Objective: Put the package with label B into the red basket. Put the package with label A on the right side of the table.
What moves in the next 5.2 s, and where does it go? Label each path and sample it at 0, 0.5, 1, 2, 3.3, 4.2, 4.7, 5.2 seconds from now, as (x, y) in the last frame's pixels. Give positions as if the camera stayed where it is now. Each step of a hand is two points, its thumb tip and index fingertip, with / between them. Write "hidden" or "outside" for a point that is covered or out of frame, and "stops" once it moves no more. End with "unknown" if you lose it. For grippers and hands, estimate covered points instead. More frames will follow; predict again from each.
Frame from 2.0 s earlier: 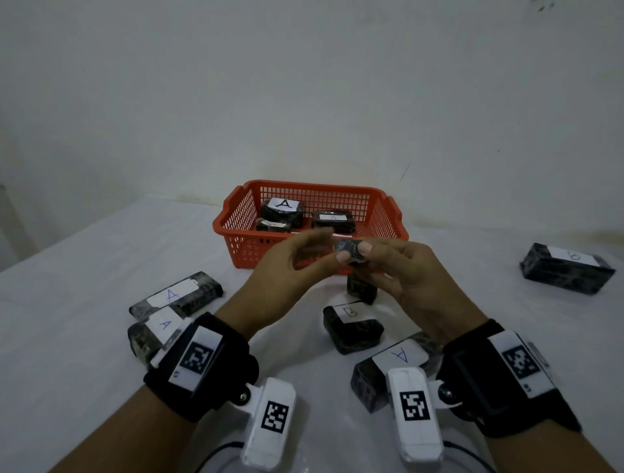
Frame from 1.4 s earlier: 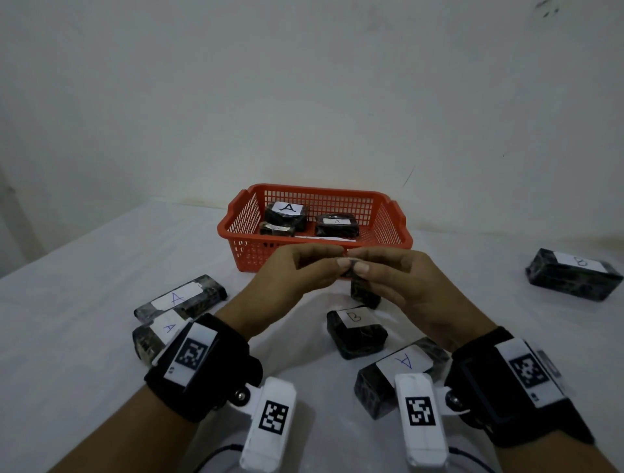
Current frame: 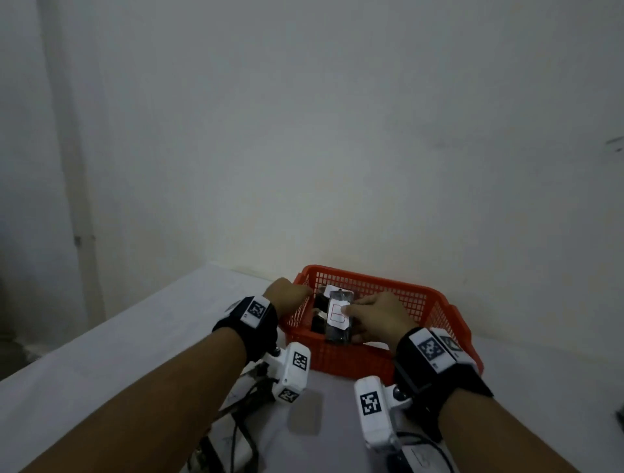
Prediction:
slim dark package labeled B: (338, 316) (322, 325) (320, 327) (316, 328) hidden hidden hidden hidden
long flat dark package labeled A: (236, 397) (236, 397) (236, 397) (236, 397) (236, 397) (239, 396) (287, 356) (403, 363)
left hand: (313, 289)/(301, 301) (295, 289)/(298, 302) (298, 294)/(302, 302) (298, 292)/(301, 304) (269, 339)/(249, 343) (245, 407)/(232, 396) (278, 360)/(281, 343) (387, 365)/(384, 343)
right hand: (343, 311)/(345, 316) (326, 328)/(333, 330) (323, 328)/(329, 329) (321, 331)/(328, 332) (275, 390)/(274, 350) (258, 413)/(260, 365) (301, 366)/(305, 353) (418, 376)/(405, 350)

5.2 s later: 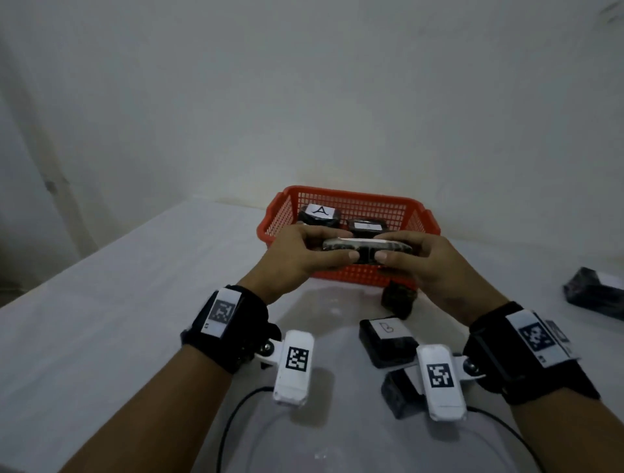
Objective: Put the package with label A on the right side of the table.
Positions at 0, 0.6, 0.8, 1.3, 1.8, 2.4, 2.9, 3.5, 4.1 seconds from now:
long flat dark package labeled A: (368, 250) (406, 267) (401, 273) (405, 277) (406, 280) (403, 279) (407, 279) (406, 278) (413, 284)
left hand: (353, 253)/(352, 238) (384, 271)/(386, 254) (378, 280)/(380, 259) (386, 281)/(384, 259) (391, 287)/(389, 256) (391, 276)/(385, 251) (385, 271)/(383, 253) (387, 283)/(384, 253) (395, 276)/(397, 265)
right hand: (379, 257)/(371, 241) (421, 280)/(417, 260) (411, 285)/(409, 263) (417, 284)/(413, 262) (407, 289)/(407, 262) (414, 274)/(407, 263) (405, 281)/(403, 261) (411, 274)/(404, 260) (409, 286)/(402, 267)

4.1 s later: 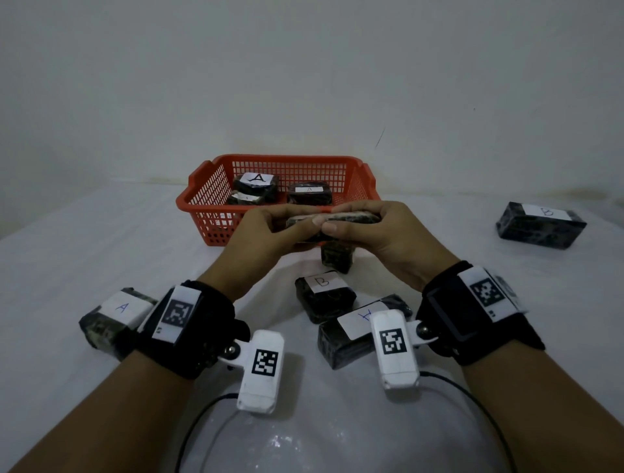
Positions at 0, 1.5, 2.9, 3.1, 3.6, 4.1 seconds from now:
long flat dark package labeled A: (331, 223) (330, 219) (323, 214) (321, 211) (330, 218) (330, 223)
left hand: (318, 221)/(324, 212) (312, 218)/(315, 208) (303, 230)/(303, 206) (303, 232)/(302, 206) (317, 211)/(333, 212) (324, 217)/(340, 211)
right hand: (332, 229)/(331, 215) (332, 235)/(338, 211) (354, 192)/(336, 201) (343, 193)/(327, 205) (335, 216)/(324, 210) (335, 212)/(322, 212)

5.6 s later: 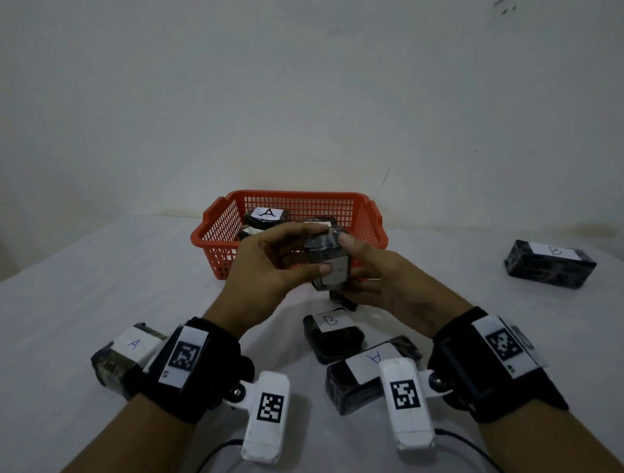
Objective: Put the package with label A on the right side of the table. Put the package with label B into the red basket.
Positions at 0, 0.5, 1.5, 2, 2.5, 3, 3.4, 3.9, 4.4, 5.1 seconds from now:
long flat dark package labeled A: (328, 258) (336, 262) (340, 266) (323, 245) (386, 248) (569, 274) outside outside outside outside
left hand: (321, 270)/(321, 229) (333, 260)/(347, 251) (324, 262)/(340, 256) (286, 232)/(327, 249) (372, 233)/(379, 237) (584, 260)/(567, 278) outside/(620, 276) outside outside (531, 254)/(509, 240)
right hand: (341, 238)/(326, 250) (342, 255)/(326, 255) (349, 260)/(329, 258) (357, 255)/(348, 250) (432, 241)/(420, 244) outside outside outside outside (530, 260)/(535, 240)

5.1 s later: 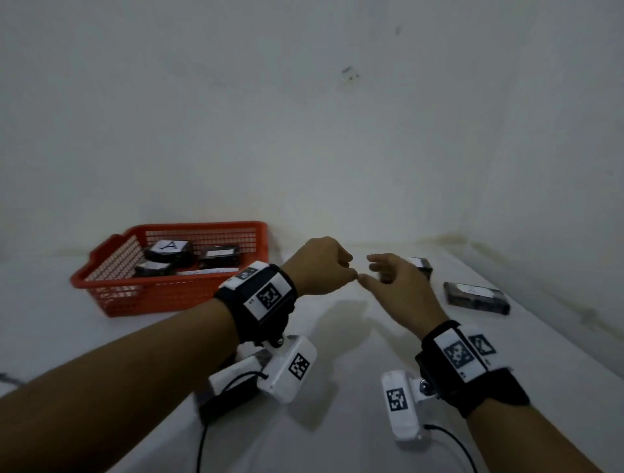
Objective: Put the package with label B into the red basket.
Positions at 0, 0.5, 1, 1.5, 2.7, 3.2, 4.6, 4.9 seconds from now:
square dark package labeled B: (210, 352) (210, 352) (214, 352) (185, 310) (174, 287) (172, 289) (179, 292) (180, 292)
left hand: (358, 270)/(351, 259) (206, 318)/(209, 307) (209, 368)/(204, 351) (181, 306)/(194, 301) (158, 286)/(173, 277) (157, 295)/(166, 275) (162, 290)/(167, 268) (168, 306)/(165, 278)
right hand: (358, 275)/(368, 258) (211, 331)/(218, 290) (221, 356)/(214, 329) (185, 314)/(188, 303) (177, 289)/(179, 282) (176, 290)/(176, 278) (182, 295)/(186, 279) (183, 284)/(184, 280)

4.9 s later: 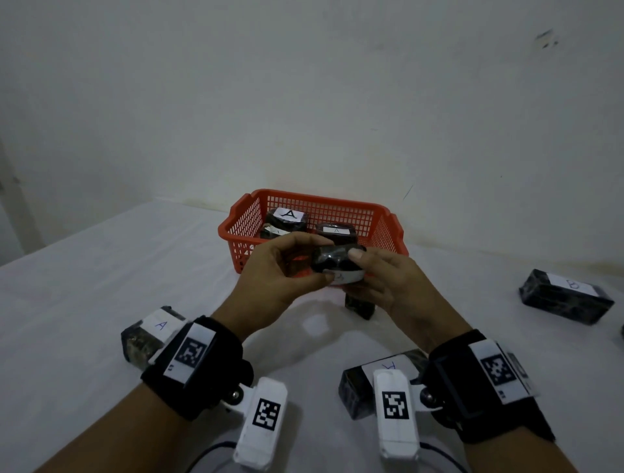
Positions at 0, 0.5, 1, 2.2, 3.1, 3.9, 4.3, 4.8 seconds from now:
left hand: (327, 277)/(327, 246) (328, 264)/(333, 246) (333, 272)/(331, 244) (319, 258)/(325, 239) (330, 267)/(334, 246) (330, 283)/(326, 242) (332, 272)/(331, 243) (335, 268)/(342, 251)
right hand: (351, 257)/(339, 253) (353, 272)/(343, 251) (352, 278)/(353, 245) (348, 277)/(343, 259) (350, 274)/(341, 254) (348, 269)/(341, 256) (347, 273)/(351, 245) (353, 262)/(348, 258)

